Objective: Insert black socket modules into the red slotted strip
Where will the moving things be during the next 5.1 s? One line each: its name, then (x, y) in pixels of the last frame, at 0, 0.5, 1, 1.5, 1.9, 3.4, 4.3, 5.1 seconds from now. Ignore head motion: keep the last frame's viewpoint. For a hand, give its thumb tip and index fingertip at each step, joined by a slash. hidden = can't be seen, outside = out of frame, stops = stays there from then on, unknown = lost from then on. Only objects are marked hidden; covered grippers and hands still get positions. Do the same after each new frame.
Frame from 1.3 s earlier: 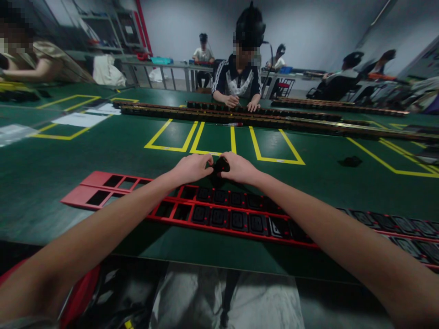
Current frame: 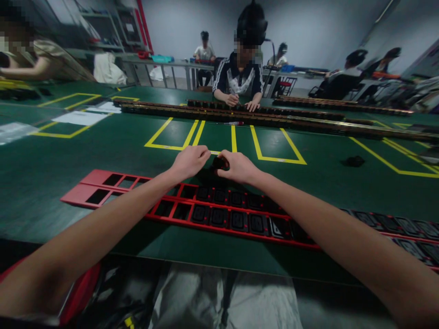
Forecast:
black socket module: (220, 164) (197, 184) (189, 188) (186, 188) (184, 189) (183, 190) hidden hidden
red slotted socket strip: (295, 208) (295, 208) (295, 208) (295, 208) (295, 208) (295, 208) (295, 208) (319, 213)
red slotted socket strip: (312, 237) (312, 237) (312, 237) (312, 237) (312, 237) (312, 237) (312, 237) (329, 238)
left hand: (209, 152)/(202, 161) (206, 146)/(199, 156) (212, 153)/(207, 163) (214, 157)/(209, 166) (214, 155)/(210, 164) (213, 162)/(208, 170) (217, 171)/(211, 173) (283, 251)/(287, 194)
right hand: (217, 171)/(218, 162) (192, 197)/(198, 180) (186, 200)/(197, 183) (185, 198)/(196, 184) (185, 198)/(192, 184) (192, 180)/(204, 189) (346, 221)/(342, 190) (369, 263)/(342, 201)

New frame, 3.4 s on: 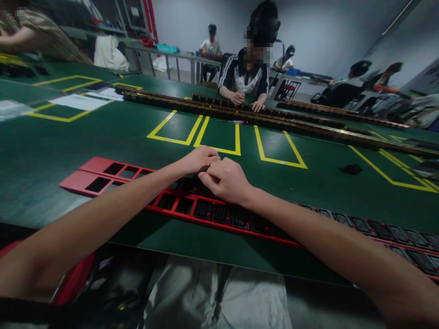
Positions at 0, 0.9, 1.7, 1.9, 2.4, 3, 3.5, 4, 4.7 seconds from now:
red slotted socket strip: (296, 208) (296, 208) (312, 214) (311, 213) (237, 191) (208, 186) (212, 186) (215, 177) (220, 152)
red slotted socket strip: (310, 237) (310, 237) (324, 240) (324, 241) (237, 215) (202, 210) (206, 210) stops
left hand: (218, 159)/(212, 167) (221, 168)/(214, 170) (282, 251)/(288, 196) (259, 243)/(270, 190) (169, 212)/(194, 171) (136, 188)/(151, 170) (155, 180)/(160, 171) (160, 178)/(167, 162) (164, 147)/(169, 139)
right hand: (198, 176)/(208, 185) (345, 226)/(342, 196) (360, 266)/(340, 207) (340, 260)/(320, 202) (243, 235)/(236, 182) (204, 203)/(205, 169) (310, 211)/(298, 193) (314, 206)/(308, 194) (285, 170)/(283, 165)

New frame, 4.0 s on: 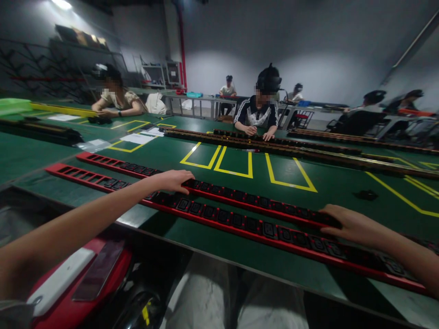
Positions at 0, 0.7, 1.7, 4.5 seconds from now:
red slotted socket strip: (230, 195) (234, 176) (226, 173) (226, 173)
red slotted socket strip: (223, 218) (223, 218) (219, 218) (208, 214)
dark smartphone: (98, 271) (98, 271) (98, 271) (111, 256)
left hand: (188, 193)/(193, 181) (191, 170)/(195, 164) (181, 217)/(191, 194) (125, 256)/(112, 243)
right hand: (321, 225)/(316, 215) (292, 192)/(292, 188) (320, 257)/(310, 228) (311, 256)/(312, 238)

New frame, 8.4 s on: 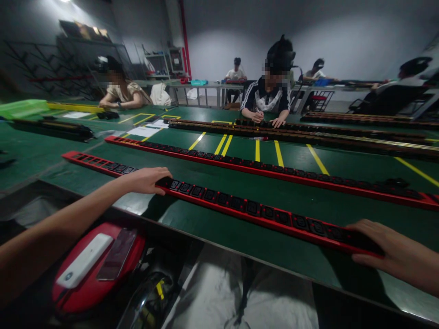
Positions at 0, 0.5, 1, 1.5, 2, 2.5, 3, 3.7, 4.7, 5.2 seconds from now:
red slotted socket strip: (222, 200) (219, 196) (208, 194) (234, 201) (238, 199) (246, 198) (273, 211) (251, 211) (267, 214) (270, 213)
left hand: (162, 186)/(172, 180) (165, 187)/(170, 177) (291, 225)/(284, 209) (299, 238)/(295, 217) (298, 234)/(293, 215) (330, 249)/(321, 225) (333, 244)/(318, 223) (407, 251)/(363, 241) (400, 252)/(366, 242) (403, 253)/(368, 243)
right hand: (346, 246)/(343, 231) (337, 241)/(332, 224) (340, 244)/(338, 222) (346, 247)/(351, 227) (342, 247)/(350, 227) (349, 248)/(347, 227) outside outside outside outside

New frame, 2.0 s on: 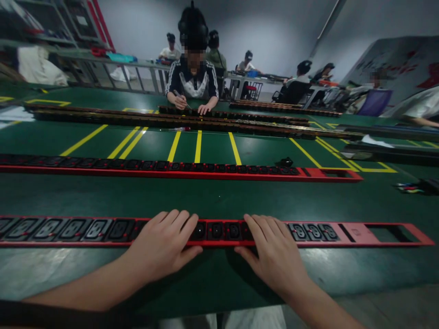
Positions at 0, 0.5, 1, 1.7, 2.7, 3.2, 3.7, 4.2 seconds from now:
red slotted socket strip: (98, 230) (105, 227) (115, 252) (103, 252) (127, 249) (131, 246) (128, 248) (127, 247)
left hand: (198, 243)/(197, 219) (229, 249)/(225, 221) (231, 243)/(222, 221) (284, 229)/(260, 225) (280, 231)/(262, 226) (282, 231)/(263, 226) (280, 230)/(262, 226) (279, 229)/(261, 225)
right hand: (239, 242)/(246, 218) (244, 242)/(243, 219) (308, 243)/(304, 223) (318, 241)/(317, 231) (318, 241)/(317, 234) (320, 242)/(319, 234) (320, 242)/(318, 234) (321, 242)/(318, 230)

